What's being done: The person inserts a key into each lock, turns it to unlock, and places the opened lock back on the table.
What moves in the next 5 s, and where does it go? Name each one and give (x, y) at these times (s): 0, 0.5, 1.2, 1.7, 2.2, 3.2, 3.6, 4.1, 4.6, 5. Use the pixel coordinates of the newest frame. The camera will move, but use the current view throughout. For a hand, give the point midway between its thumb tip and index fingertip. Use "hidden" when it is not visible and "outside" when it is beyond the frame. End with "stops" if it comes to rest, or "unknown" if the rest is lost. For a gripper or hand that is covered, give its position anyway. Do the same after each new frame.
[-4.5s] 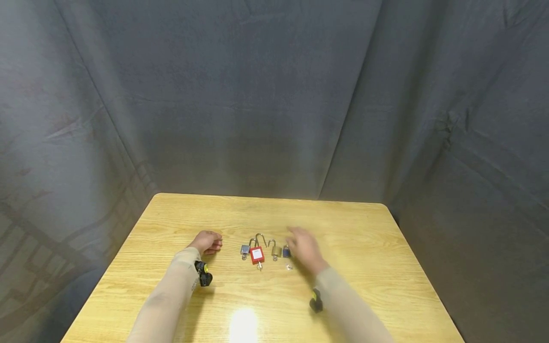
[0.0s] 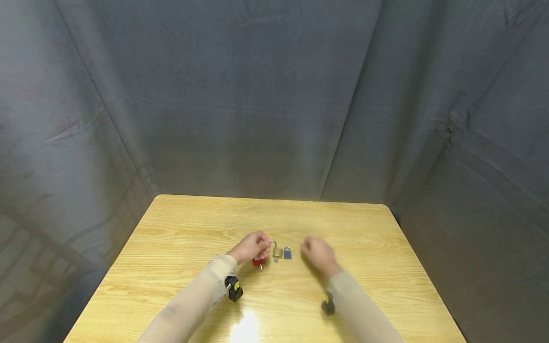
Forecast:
small silver key: (272, 241) (268, 238) (266, 231) (264, 236) (263, 234) hidden hidden (259, 233) stops
left hand: (272, 247) (272, 239) (269, 235) (267, 236) (266, 240) (264, 236) (260, 237) (266, 238) (260, 238) (259, 240)

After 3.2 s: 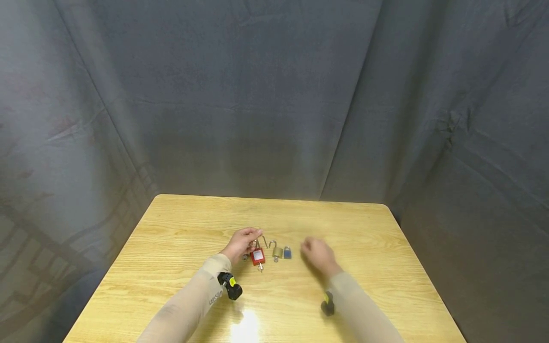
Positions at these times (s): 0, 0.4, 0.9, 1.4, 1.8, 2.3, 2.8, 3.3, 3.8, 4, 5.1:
small blue padlock: (287, 254) (287, 254) (287, 254) (287, 254) (287, 254) (287, 254) (287, 254) (287, 254) (286, 252) (286, 253) (276, 233)
right hand: (305, 250) (305, 250) (305, 251) (305, 251) (306, 252) (306, 252) (305, 253) (295, 252) (290, 257) (290, 259) (277, 235)

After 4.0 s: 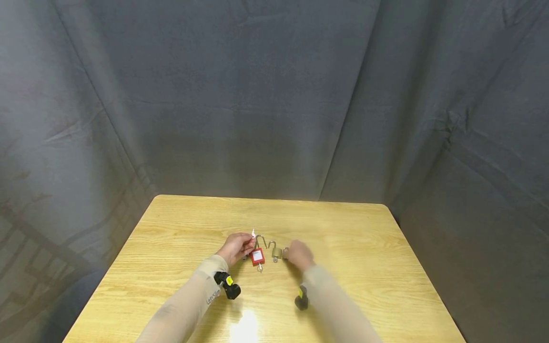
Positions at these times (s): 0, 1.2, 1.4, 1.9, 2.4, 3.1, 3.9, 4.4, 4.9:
small blue padlock: (286, 253) (275, 233) (273, 233) (272, 235) (271, 235) (270, 234) (274, 233) stops
small silver key: (253, 233) (253, 233) (253, 234) (259, 235) (271, 242) (270, 242) (273, 241) (268, 235) (256, 231)
left hand: (255, 239) (255, 238) (254, 238) (261, 238) (273, 246) (272, 245) (275, 243) (269, 235) (257, 232)
right hand: (290, 259) (277, 235) (276, 232) (274, 233) (275, 234) (273, 235) (276, 234) stops

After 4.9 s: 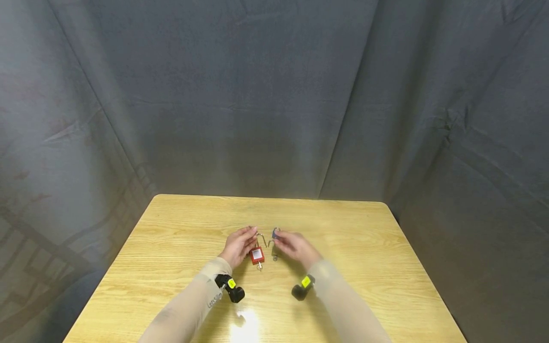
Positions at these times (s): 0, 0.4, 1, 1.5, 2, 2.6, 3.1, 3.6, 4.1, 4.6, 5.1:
small silver key: (256, 230) (253, 229) (265, 237) (272, 242) stops
left hand: (257, 231) (254, 229) (268, 239) (274, 247) (274, 246) (275, 246) (277, 248) (276, 250) (273, 252) (274, 254) (270, 229)

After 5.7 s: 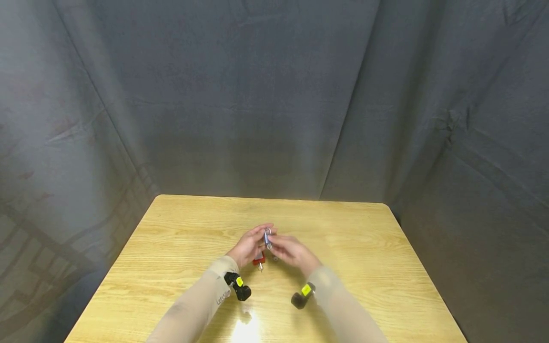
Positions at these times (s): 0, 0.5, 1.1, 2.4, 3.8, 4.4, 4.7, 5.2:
small blue padlock: (267, 238) (267, 239) (268, 241) (269, 242) (275, 242) (290, 248) stops
left hand: (271, 229) (270, 231) (267, 234) (267, 234) (237, 247) stops
right hand: (270, 240) (271, 240) (272, 242) (273, 243) (279, 243) (292, 251) (291, 252) (290, 255)

